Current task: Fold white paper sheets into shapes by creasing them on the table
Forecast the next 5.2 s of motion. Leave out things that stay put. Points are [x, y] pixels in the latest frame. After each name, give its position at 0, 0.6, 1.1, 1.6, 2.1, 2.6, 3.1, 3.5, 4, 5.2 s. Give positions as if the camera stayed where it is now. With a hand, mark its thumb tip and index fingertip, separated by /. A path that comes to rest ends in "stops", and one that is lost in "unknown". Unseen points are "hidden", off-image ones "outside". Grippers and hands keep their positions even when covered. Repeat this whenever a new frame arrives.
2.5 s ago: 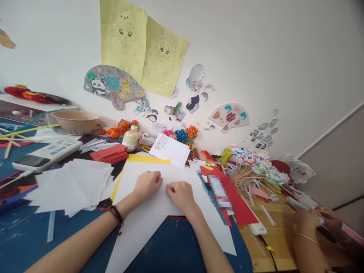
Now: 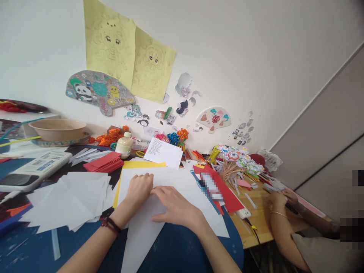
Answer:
white paper sheet with a diagonal fold: [151, 216] [148, 212] [172, 197] [179, 227] [164, 206] [163, 209] [169, 209] [169, 210] [167, 211] [166, 212]
left hand: [149, 183]/[150, 184] [131, 163]/[130, 169] [152, 181]/[152, 177] [174, 189]/[175, 197] [169, 173]/[168, 181] [169, 177]/[167, 184] [174, 178]/[169, 186] [175, 178]/[170, 187] [173, 181]/[172, 186] [170, 179]/[169, 184]
right hand: [151, 218]/[150, 195] [159, 190]/[156, 191] [178, 179]/[177, 180] [198, 209]/[191, 203] [177, 181]/[174, 180] [170, 182]/[168, 186] [175, 183]/[173, 188] [175, 183]/[173, 188] [174, 184]/[173, 187] [172, 182]/[171, 185]

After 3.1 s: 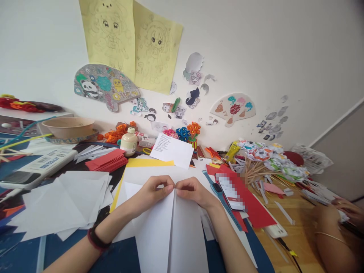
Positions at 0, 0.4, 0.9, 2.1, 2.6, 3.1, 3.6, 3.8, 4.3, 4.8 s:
left hand: [176, 185]/[171, 194] [177, 185]/[172, 195] [176, 187]/[176, 194] [172, 185]/[173, 190] [164, 183]/[160, 187] [159, 183]/[153, 189] [157, 183]/[152, 191] [157, 183]/[152, 191] [158, 183]/[152, 188] [152, 188]/[144, 190]
right hand: [178, 191]/[177, 197] [178, 191]/[177, 196] [178, 191]/[177, 194] [176, 188]/[174, 191] [175, 183]/[174, 186] [173, 181]/[173, 173] [174, 181]/[173, 173] [174, 181]/[172, 173] [174, 181]/[172, 173] [174, 182]/[171, 175]

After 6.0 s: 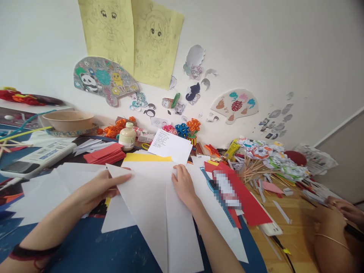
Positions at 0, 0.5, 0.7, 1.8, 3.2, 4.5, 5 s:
white paper sheet with a diagonal fold: [159, 209] [168, 201] [167, 201] [166, 192] [167, 192] [164, 188] [164, 188]
left hand: [134, 175]/[131, 179] [150, 173]/[139, 181] [149, 182]/[137, 190] [147, 177]/[136, 190] [144, 181]/[135, 195] stops
right hand: [176, 174]/[174, 168] [175, 175]/[173, 167] [175, 175]/[173, 167] [180, 172]/[176, 173] [175, 174]/[175, 179] [174, 179]/[175, 187] [175, 178]/[176, 186]

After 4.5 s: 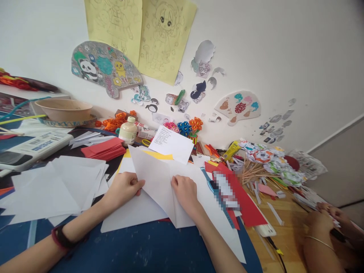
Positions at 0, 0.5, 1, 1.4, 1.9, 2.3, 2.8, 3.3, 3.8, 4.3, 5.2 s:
left hand: [144, 180]/[137, 193] [144, 181]/[136, 194] [147, 184]/[137, 197] [149, 183]/[138, 196] [148, 182]/[138, 196] [146, 183]/[137, 198] [147, 184]/[136, 198] [147, 188]/[138, 202] [150, 185]/[141, 199] [148, 189]/[138, 204] [151, 188]/[140, 206]
right hand: [175, 178]/[176, 186] [176, 177]/[177, 185] [177, 179]/[177, 186] [178, 180]/[178, 186] [177, 181]/[177, 190] [176, 181]/[176, 188] [175, 180]/[177, 188] [176, 181]/[176, 188] [175, 185]/[175, 191] [175, 186]/[174, 192] [179, 195]/[174, 193]

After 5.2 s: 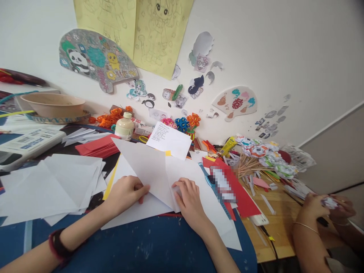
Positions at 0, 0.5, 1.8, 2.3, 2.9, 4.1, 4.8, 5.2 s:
left hand: [150, 185]/[140, 202] [149, 182]/[142, 197] [150, 185]/[140, 203] [153, 188]/[143, 205] [153, 186]/[143, 201] [164, 205]/[175, 195] [172, 190]/[174, 191] [175, 192]/[177, 194]
right hand: [179, 191]/[173, 189] [176, 192]/[172, 179] [174, 198]/[172, 180] [174, 200]/[172, 180] [173, 204]/[173, 180] [176, 207]/[173, 195] [187, 192]/[183, 194] [187, 193]/[188, 194]

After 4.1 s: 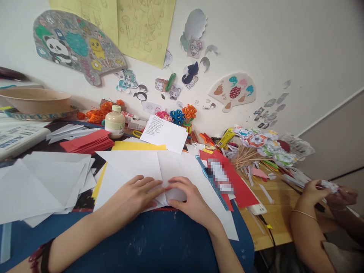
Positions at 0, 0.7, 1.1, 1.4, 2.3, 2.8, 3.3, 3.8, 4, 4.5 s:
left hand: [157, 199]/[168, 189] [164, 184]/[167, 185] [166, 186]/[169, 188] [164, 192]/[171, 195] [170, 162]/[169, 165] [166, 172]/[164, 180] [167, 174]/[164, 183] [166, 178]/[164, 185] [166, 179]/[164, 186] [165, 182]/[165, 188]
right hand: [169, 201]/[166, 189] [180, 185]/[176, 187] [179, 186]/[181, 187] [178, 187]/[180, 191] [173, 163]/[172, 165] [168, 173]/[167, 177] [169, 175]/[169, 178] [169, 177]/[168, 181] [169, 178]/[168, 181] [170, 183]/[167, 186]

